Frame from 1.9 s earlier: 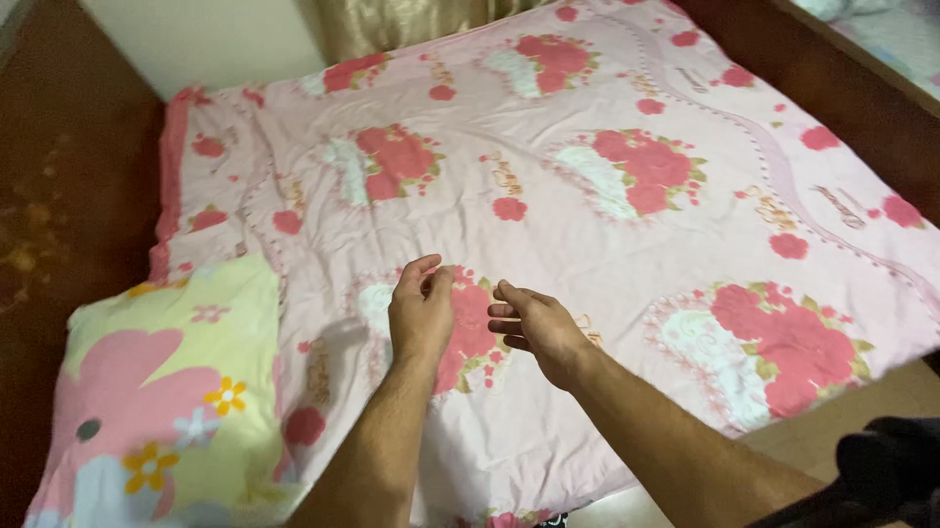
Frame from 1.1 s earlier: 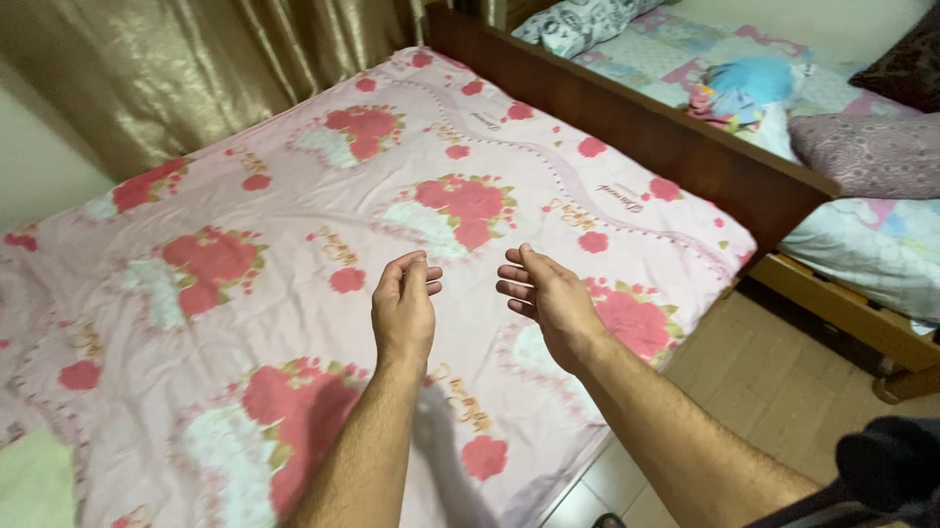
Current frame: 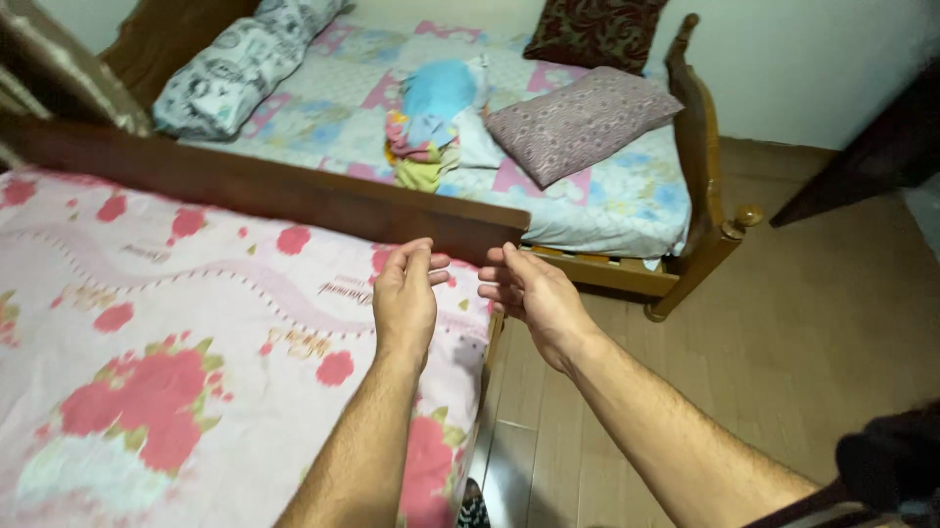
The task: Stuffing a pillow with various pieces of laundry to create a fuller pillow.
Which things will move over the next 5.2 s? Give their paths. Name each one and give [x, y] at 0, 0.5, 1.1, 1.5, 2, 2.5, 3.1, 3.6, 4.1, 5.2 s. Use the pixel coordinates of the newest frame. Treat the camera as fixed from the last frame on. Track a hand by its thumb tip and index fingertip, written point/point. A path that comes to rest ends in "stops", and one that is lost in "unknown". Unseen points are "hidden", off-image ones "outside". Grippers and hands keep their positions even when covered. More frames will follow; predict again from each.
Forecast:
yellow floral pillowcase: [420, 150] [420, 150] [420, 150] [420, 150] [420, 150] [420, 150] [404, 116] [427, 107] [433, 80] [456, 78]
left hand: [420, 248]/[431, 243] [479, 121]/[484, 123] [513, 63]/[516, 67] [504, 36]/[508, 41] [451, 26]/[457, 31] [424, 32]/[429, 39] [428, 88]/[424, 96] [424, 73]/[409, 78] [410, 25]/[403, 30] outside
right hand: [512, 247]/[491, 259] [560, 113]/[540, 129] [576, 54]/[557, 72] [553, 27]/[538, 47] [495, 10]/[483, 28] [445, 13]/[440, 31] [436, 82]/[443, 85] [441, 49]/[436, 57] [427, 4]/[437, 16] outside

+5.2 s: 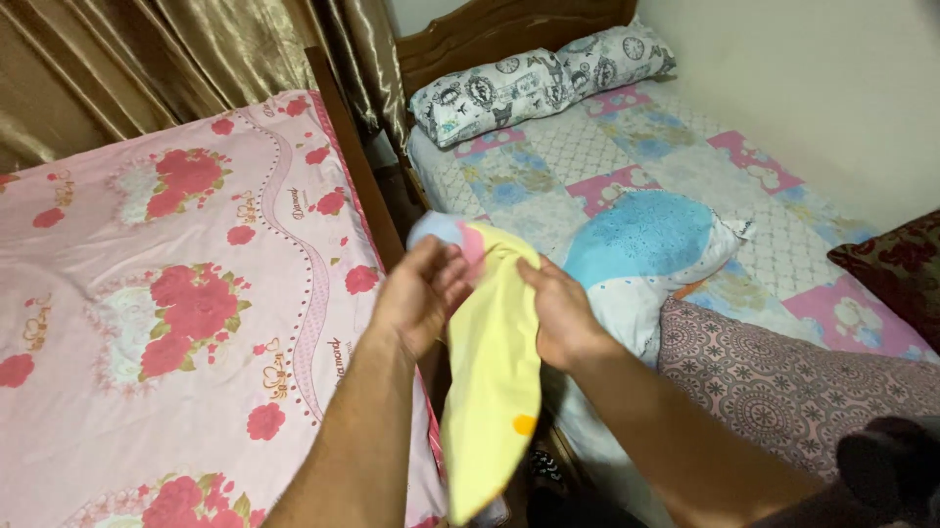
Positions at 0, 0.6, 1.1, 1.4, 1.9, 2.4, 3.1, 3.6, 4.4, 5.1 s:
yellow floral pillowcase: [489, 352] [504, 322] [483, 317] [477, 299] [488, 299] [487, 320] [487, 314] [531, 341] [473, 325] [502, 307]
left hand: [430, 237]/[450, 248] [464, 274]/[477, 281] [412, 254]/[433, 256] [379, 257]/[393, 255] [398, 266]/[400, 270] [468, 236]/[482, 242] [442, 255]/[414, 235] [519, 334]/[534, 332] [415, 247]/[427, 246] [496, 291]/[503, 284]
right hand: [520, 262]/[501, 253] [541, 227]/[519, 223] [538, 232]/[536, 235] [585, 206]/[587, 214] [560, 198]/[564, 202] [477, 258]/[490, 213] [541, 257]/[539, 255] [579, 231]/[555, 223] [489, 285]/[487, 303] [555, 239]/[506, 248]

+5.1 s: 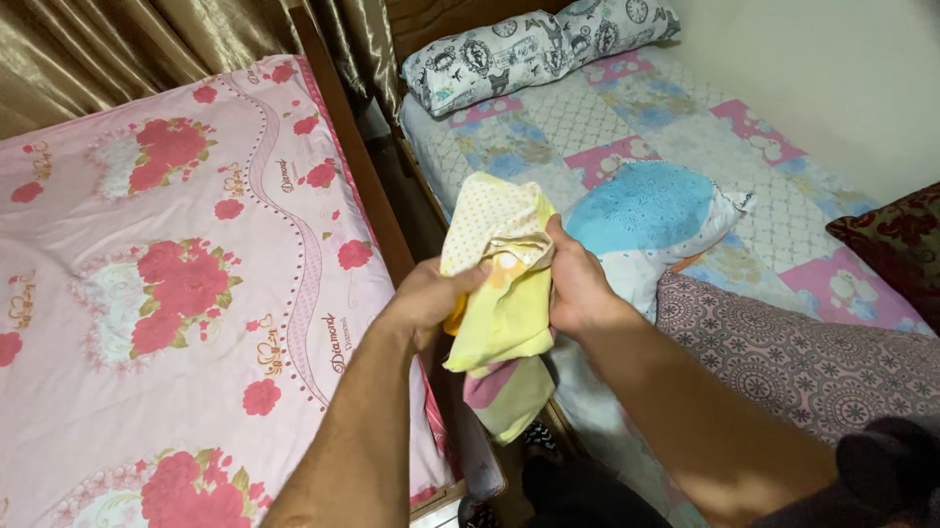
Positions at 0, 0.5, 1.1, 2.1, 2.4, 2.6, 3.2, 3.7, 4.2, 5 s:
yellow floral pillowcase: [499, 286] [477, 308] [488, 283] [534, 255] [536, 246] [535, 258] [524, 243] [507, 301] [394, 338] outside
blue and white pillow: [646, 223] [646, 223] [646, 223] [646, 223] [646, 223] [590, 186] [610, 123] [530, 188] [384, 263] outside
left hand: [491, 271]/[499, 264] [473, 216]/[491, 230] [433, 194]/[445, 211] [500, 200]/[509, 220] [500, 209]/[511, 225] [503, 222]/[513, 242] [481, 201]/[494, 220] [499, 216]/[517, 242] [381, 226]/[396, 230] outside
right hand: [551, 216]/[501, 227] [482, 271]/[501, 229] [581, 277]/[582, 271] [563, 245]/[565, 262] [587, 260]/[579, 270] [576, 295]/[566, 292] [610, 203]/[608, 206] [552, 251]/[544, 246] [516, 247]/[454, 247] [20, 298]/[31, 288]

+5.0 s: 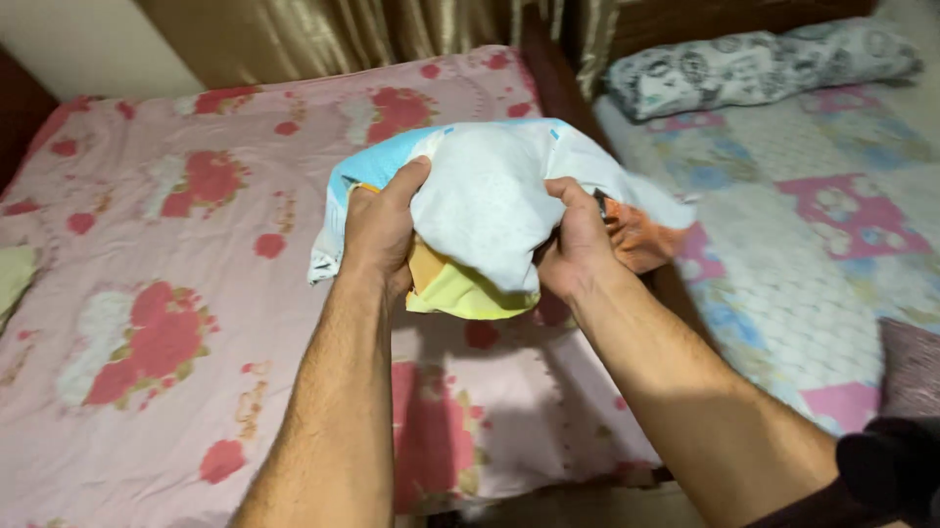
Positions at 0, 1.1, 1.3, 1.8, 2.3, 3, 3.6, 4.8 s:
yellow floral pillowcase: [455, 289] [244, 214] [259, 202] [253, 176] [241, 167] [273, 179] [328, 193] [340, 188]
blue and white pillow: [492, 194] [352, 262] [352, 264] [352, 292] [321, 296] [327, 318] [355, 312] [377, 305]
left hand: [425, 160]/[438, 157] [272, 199]/[278, 212] [284, 209]/[286, 210] [271, 188]/[280, 184] [254, 186]/[270, 182] [272, 171]/[287, 171] [251, 228]/[255, 218] [261, 221]/[249, 230]
right hand: [544, 179]/[513, 176] [364, 277]/[343, 302] [346, 299]/[352, 345] [302, 186]/[347, 176] [290, 187]/[296, 206] [299, 204]/[312, 211] [397, 191]/[418, 186] [432, 195]/[441, 195]

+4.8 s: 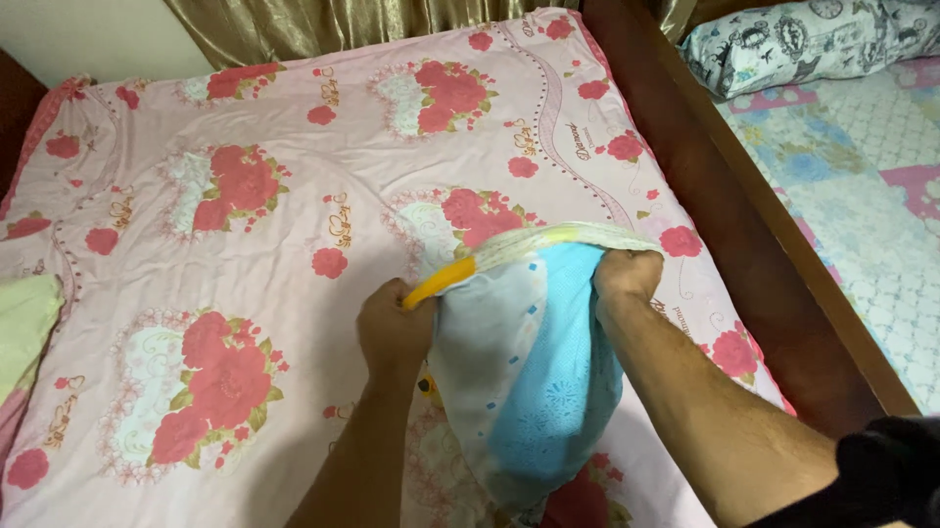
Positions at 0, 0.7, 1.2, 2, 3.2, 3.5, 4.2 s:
yellow floral pillowcase: [514, 246] [525, 248] [535, 246] [559, 248] [548, 243] [544, 272] [513, 242]
left hand: [432, 296]/[418, 308] [450, 307]/[437, 307] [469, 298]/[460, 294] [536, 291]/[515, 266] [504, 266]/[502, 263] [539, 334]/[517, 338] [499, 266]/[500, 253]
right hand: [619, 248]/[622, 245] [636, 251]/[639, 256] [644, 260]/[642, 257] [641, 240]/[653, 235] [560, 269]/[583, 275] [614, 251]/[612, 243] [550, 255]/[572, 270]

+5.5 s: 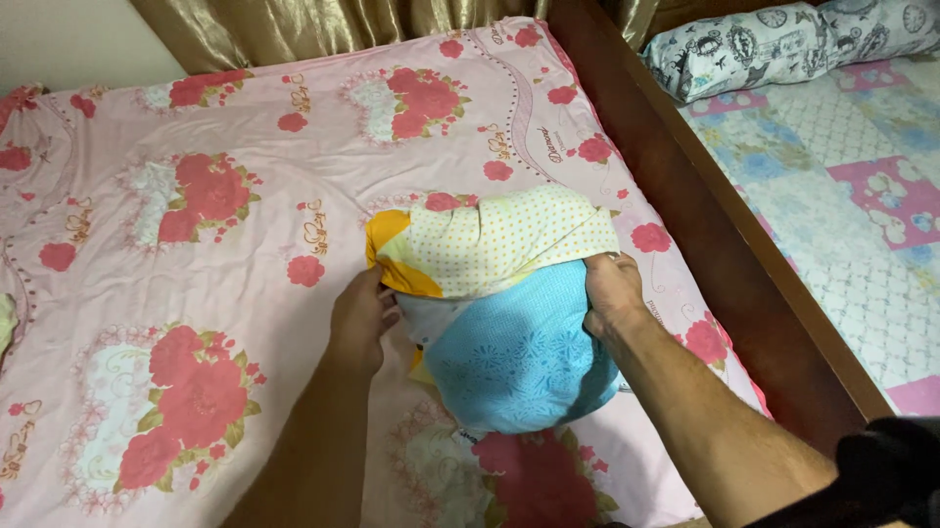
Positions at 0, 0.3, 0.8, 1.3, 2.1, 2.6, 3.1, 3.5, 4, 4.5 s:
yellow floral pillowcase: [492, 242] [490, 233] [514, 233] [516, 222] [501, 244] [490, 290] [493, 285] [497, 286] [513, 267] [525, 260]
blue and white pillow: [511, 337] [506, 333] [521, 342] [515, 329] [434, 355] [428, 386] [436, 386] [436, 382] [464, 366] [493, 373]
left hand: [376, 266]/[393, 274] [371, 253]/[389, 251] [411, 301]/[420, 298] [422, 260]/[422, 241] [475, 274]/[464, 248] [498, 322]/[485, 306] [526, 335]/[510, 310] [518, 323]/[509, 312] [525, 293]/[530, 292] [481, 262]/[481, 241]
right hand: [578, 235]/[563, 239] [583, 238]/[566, 237] [609, 233]/[597, 240] [612, 226]/[566, 226] [487, 273]/[482, 253] [509, 312]/[517, 310] [563, 306]/[556, 319] [525, 327]/[539, 314] [579, 247]/[554, 262] [496, 315]/[484, 269]

